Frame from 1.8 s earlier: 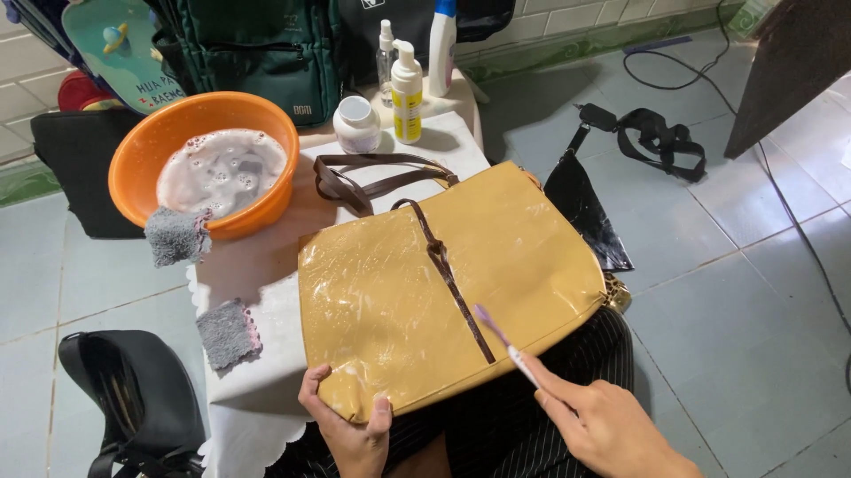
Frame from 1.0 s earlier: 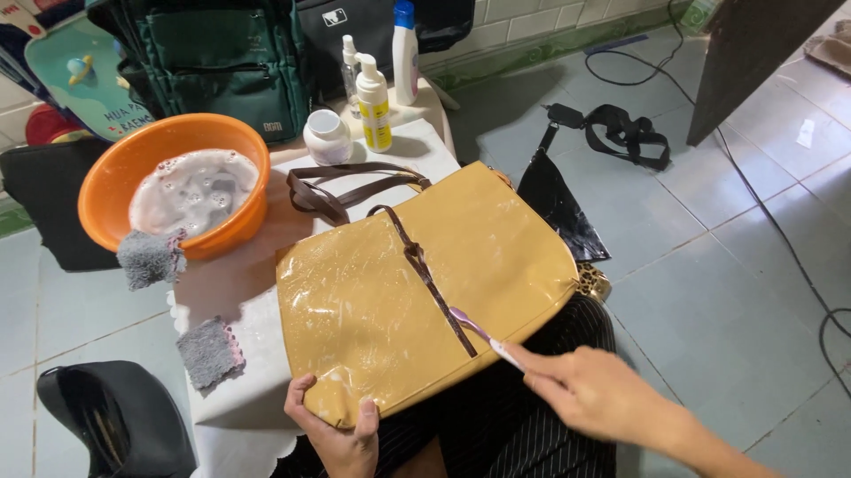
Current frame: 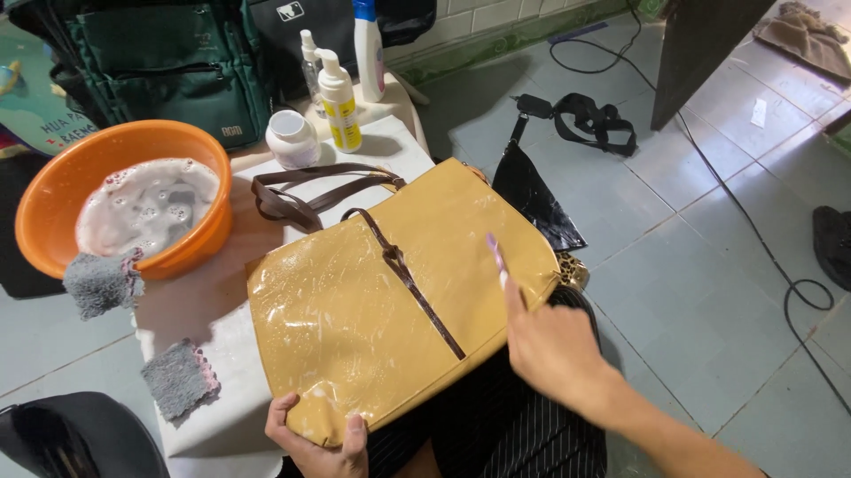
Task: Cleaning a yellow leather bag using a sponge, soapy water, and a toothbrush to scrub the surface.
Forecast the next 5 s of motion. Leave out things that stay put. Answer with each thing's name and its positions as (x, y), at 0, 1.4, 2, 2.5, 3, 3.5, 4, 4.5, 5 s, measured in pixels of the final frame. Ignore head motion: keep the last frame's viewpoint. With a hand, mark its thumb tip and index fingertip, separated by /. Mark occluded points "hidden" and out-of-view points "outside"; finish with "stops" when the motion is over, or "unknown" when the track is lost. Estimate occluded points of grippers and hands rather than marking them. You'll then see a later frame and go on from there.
purple and white toothbrush: (503, 274) (468, 219) (476, 241) (485, 247) (479, 359) (500, 352) (535, 328) (518, 328) (547, 295)
left hand: (351, 417)/(296, 396) (345, 421)/(295, 401) (345, 421)/(296, 400) (344, 422)/(295, 401) (341, 424)/(293, 409) stops
right hand: (515, 326)/(513, 272) (479, 257)/(480, 231) (508, 267)/(488, 221) (510, 276)/(502, 229) (523, 387)/(498, 337) (546, 389)/(514, 349) (571, 387)/(532, 344) (553, 373)/(524, 339) (590, 320)/(574, 301)

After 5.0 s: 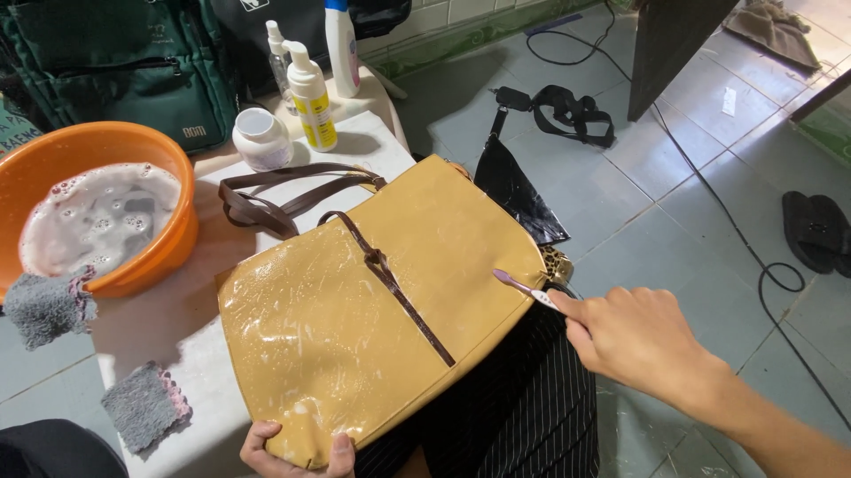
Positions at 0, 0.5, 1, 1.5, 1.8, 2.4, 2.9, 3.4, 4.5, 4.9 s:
purple and white toothbrush: (539, 295) (564, 263) (559, 251) (554, 269) (545, 260) (549, 230) (422, 283) (402, 357) (343, 355) (334, 401)
yellow leather bag: (380, 300) (381, 298) (378, 301) (385, 303) (378, 303) (389, 301) (399, 293) (400, 291) stops
left hand: (332, 431)/(279, 426) (333, 433)/(280, 426) (327, 434)/(277, 427) (331, 436)/(276, 423) (319, 442)/(273, 405) (327, 438)/(279, 428) (341, 435)/(287, 421) (347, 434)/(288, 421) (357, 428)/(278, 402) (357, 428)/(272, 402)
right hand: (583, 320)/(566, 300) (613, 273)/(594, 269) (617, 256)/(587, 256) (615, 272)/(586, 270) (606, 263)/(576, 262) (589, 248)/(563, 242) (482, 297)/(444, 276) (471, 357)/(429, 349) (402, 375)/(367, 355) (384, 387)/(356, 374)

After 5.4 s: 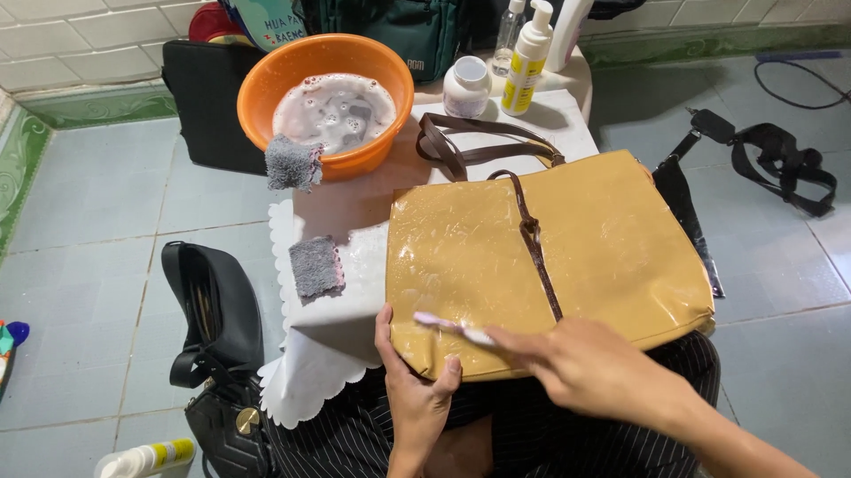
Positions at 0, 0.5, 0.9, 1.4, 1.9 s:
purple and white toothbrush: (465, 332) (474, 350) (482, 366) (543, 336) (640, 354)
right hand: (538, 357)/(485, 332) (540, 363)/(495, 342) (538, 405)/(503, 365) (582, 410)/(558, 346) (661, 425)/(648, 370)

